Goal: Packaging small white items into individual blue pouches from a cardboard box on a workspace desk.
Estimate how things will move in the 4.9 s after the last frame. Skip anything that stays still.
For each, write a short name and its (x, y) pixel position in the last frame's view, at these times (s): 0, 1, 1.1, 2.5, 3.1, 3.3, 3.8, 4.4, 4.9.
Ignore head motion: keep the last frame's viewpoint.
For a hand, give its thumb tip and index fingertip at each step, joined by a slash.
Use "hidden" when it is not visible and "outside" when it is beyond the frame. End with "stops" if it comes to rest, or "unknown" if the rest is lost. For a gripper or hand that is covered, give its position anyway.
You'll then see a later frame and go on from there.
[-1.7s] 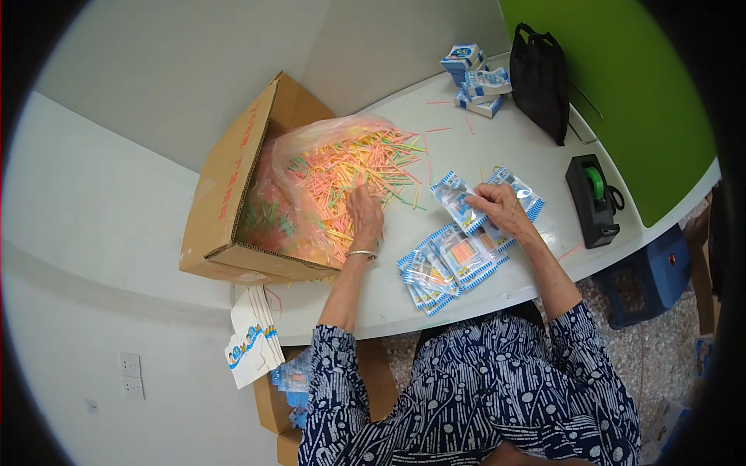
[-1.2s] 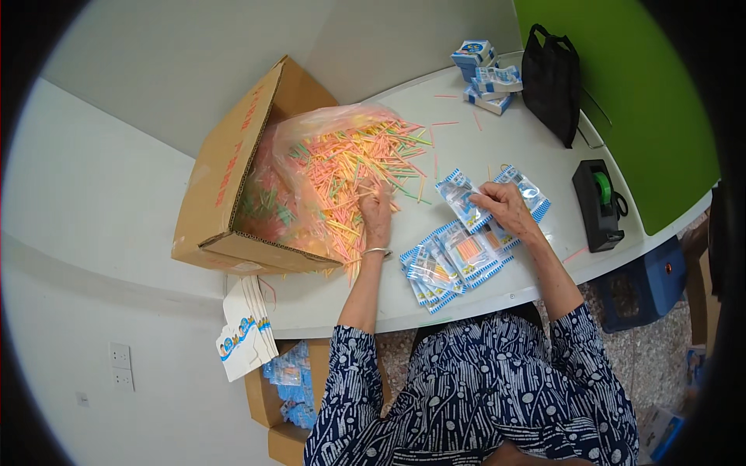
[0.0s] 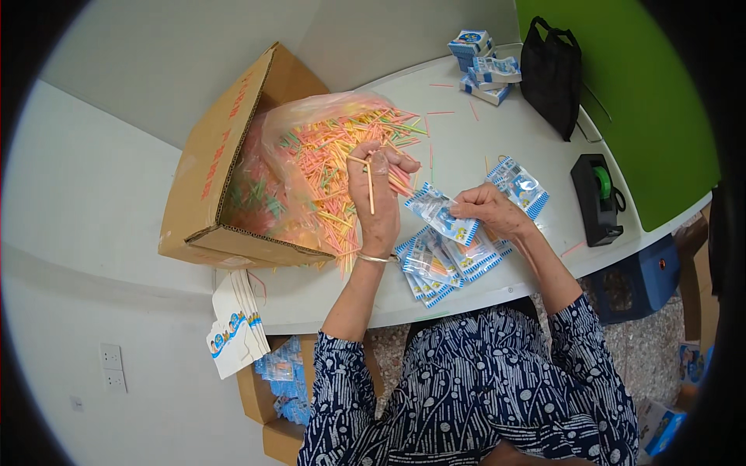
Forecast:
blue and clear pouch: (441, 213) (433, 218) (431, 215) (416, 194) (440, 211) (452, 214) (457, 244) stops
bunch of colored sticks: (394, 177) (402, 190) (402, 188) hidden hidden hidden hidden hidden hidden
left hand: (380, 155)/(384, 146) (392, 180)/(395, 172) (390, 178)/(395, 171) (347, 146)/(350, 141) (439, 203)/(433, 182) (452, 206)/(445, 187) (454, 239)/(446, 213) (463, 218)/(453, 188) (485, 188)/(474, 171)
right hand: (453, 212)/(450, 218) (444, 216)/(438, 220) (442, 213)/(436, 218) (430, 192)/(419, 189) (447, 215)/(439, 215) (460, 222)/(452, 223) (502, 199)/(508, 187) (518, 182)/(522, 180) (511, 182)/(518, 178)

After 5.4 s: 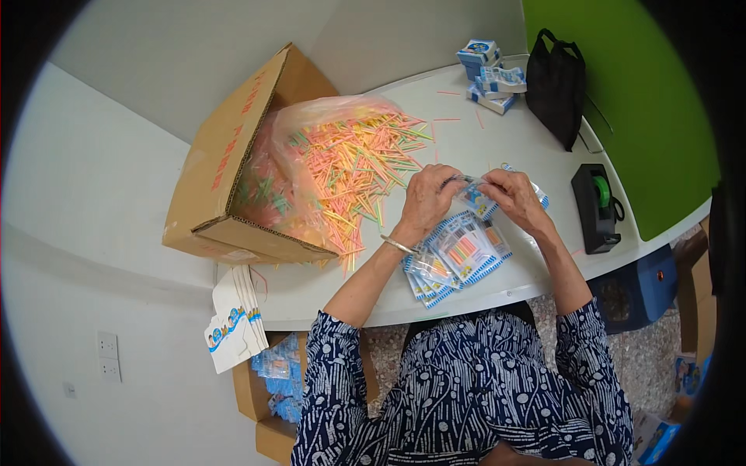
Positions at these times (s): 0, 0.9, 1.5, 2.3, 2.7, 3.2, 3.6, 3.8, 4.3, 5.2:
blue and clear pouch: (473, 195) (469, 186) (468, 179) (460, 182) (445, 197) (450, 211) (457, 214) (460, 210) (476, 179) (469, 180)
bunch of colored sticks: hidden hidden hidden (386, 172) (383, 167) (416, 179) (435, 192) (436, 190) hidden hidden
left hand: (461, 185)/(460, 177) (384, 169)/(388, 151) (385, 171)/(380, 162) (384, 167)/(386, 171) (362, 146)/(370, 151) (400, 151)/(420, 161) (432, 179)/(442, 179) (435, 181)/(437, 173) (403, 165)/(405, 159) (406, 182)/(404, 178)
right hand: (484, 188)/(491, 190) (485, 186)/(499, 197) (485, 182)/(497, 195) (473, 185)/(486, 200) (463, 196)/(473, 213) (465, 209)/(467, 221) (469, 210)/(464, 216) (474, 208)/(470, 210) (492, 184)/(491, 187) (487, 185)/(487, 189)

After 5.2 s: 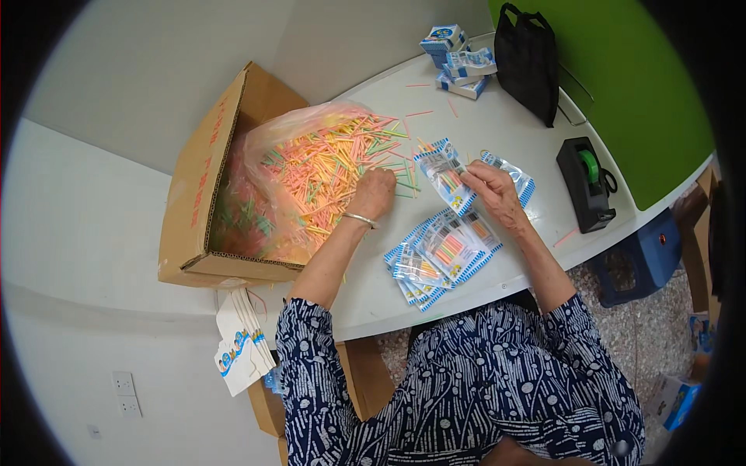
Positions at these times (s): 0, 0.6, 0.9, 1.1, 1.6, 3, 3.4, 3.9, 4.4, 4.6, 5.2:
blue and clear pouch: (446, 176) (434, 189) (430, 199) (431, 196) (433, 196) (431, 194) (431, 195) (424, 201) (428, 198) (431, 202) (445, 224)
bunch of colored sticks: (379, 171) (365, 144) (393, 153) (413, 165) (418, 162) (397, 161) (389, 160) hidden hidden hidden hidden
left hand: (385, 184)/(384, 181) (378, 151)/(359, 127) (405, 159)/(392, 131) (408, 164)/(411, 148) (412, 161)/(416, 152) (384, 150)/(395, 148) (366, 140)/(382, 138) (399, 169)/(403, 159) (423, 190)/(416, 161) (431, 192)/(423, 161) (450, 208)/(444, 185)
right hand: (465, 178)/(467, 182) (456, 190)/(456, 191) (449, 199)/(447, 197) (450, 199)/(447, 197) (449, 197)/(445, 199) (452, 194)/(441, 191) (450, 194)/(439, 189) (438, 188)/(425, 183) (439, 202)/(432, 202) (441, 214)/(434, 213) (452, 233)/(452, 236)

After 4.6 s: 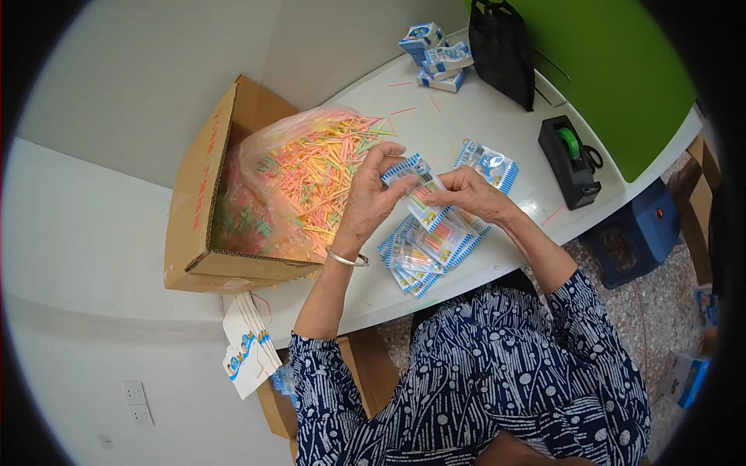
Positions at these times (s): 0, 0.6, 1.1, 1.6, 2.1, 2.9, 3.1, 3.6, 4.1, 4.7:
blue and clear pouch: (417, 191) (433, 211) (436, 228) (439, 234) stops
blue and clear pouch: (486, 167) (486, 167) (486, 167) (483, 166) (458, 193) (443, 181) (436, 184) (430, 183) (444, 156) (446, 153)
left hand: (415, 181)/(405, 152) (434, 194)/(428, 173) (434, 216)/(431, 195) (437, 207)/(426, 180) (441, 171)/(437, 161) (432, 178)/(428, 165) (429, 181)/(427, 181) (401, 181)/(398, 179) (381, 178)/(377, 148) (371, 147)/(369, 132)
right hand: (426, 201)/(421, 202) (439, 218)/(440, 222) (450, 232)/(448, 226) (490, 159)/(494, 153) (466, 166)/(465, 158) (458, 176)/(458, 173) (448, 179)/(451, 176) (440, 177)/(452, 178) (457, 151)/(469, 164) (457, 152)/(463, 160)

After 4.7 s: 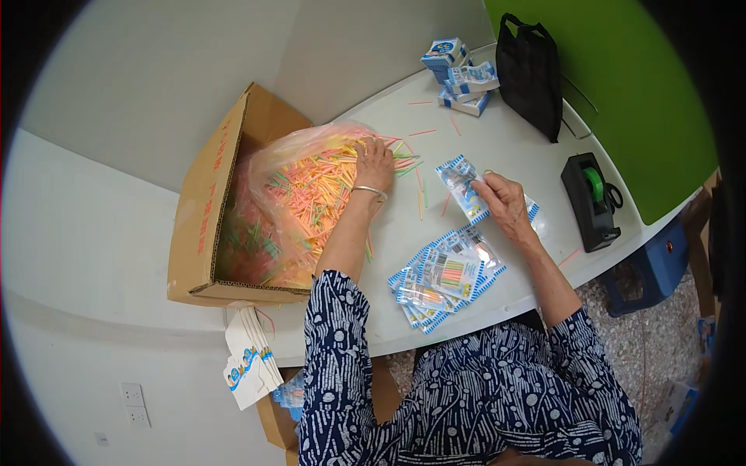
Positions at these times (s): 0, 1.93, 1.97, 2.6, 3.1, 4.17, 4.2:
blue and clear pouch: (464, 188) (359, 176) (363, 170) (412, 211) (416, 211) (434, 186) (435, 184)
bunch of colored sticks: hidden (395, 219) (392, 219) (338, 176) (372, 181) hidden hidden
left hand: (382, 169)/(381, 152) (391, 198)/(398, 196) (389, 196)/(397, 195) (345, 163)/(367, 162) (385, 178)/(408, 173) (434, 178)/(423, 160) (436, 175)/(425, 157)
right hand: (475, 185)/(480, 193) (364, 179)/(367, 185) (371, 170)/(374, 177) (421, 204)/(418, 207) (424, 203)/(419, 207) (436, 202)/(437, 201) (437, 200)/(439, 200)

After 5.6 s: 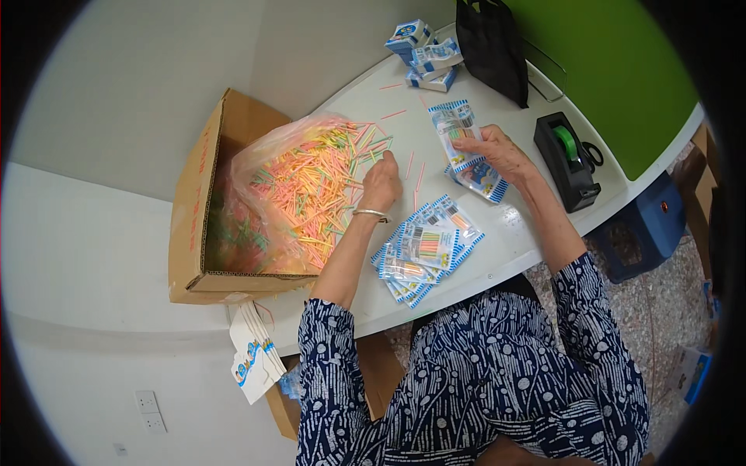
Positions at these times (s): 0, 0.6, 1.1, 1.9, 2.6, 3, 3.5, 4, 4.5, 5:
blue and clear pouch: (457, 134) (455, 139) (454, 142) (412, 182) (436, 162) (458, 142) (456, 144) (453, 151) (440, 166) (426, 179)
small bunch of colored sticks: hidden hidden (395, 156) (367, 144) hidden hidden hidden hidden hidden hidden
small bunch of pink and yellow sticks: hidden hidden hidden hidden hidden hidden (418, 164) (415, 145) (369, 126) (366, 137)
left hand: (395, 174)/(391, 162) (417, 175)/(411, 165) (397, 161)/(394, 150) (373, 146)/(350, 120) (394, 154)/(393, 149) (413, 194)/(400, 188) (414, 165)/(414, 160) (415, 159)/(415, 149) (372, 123)/(345, 102) (368, 139)/(334, 119)

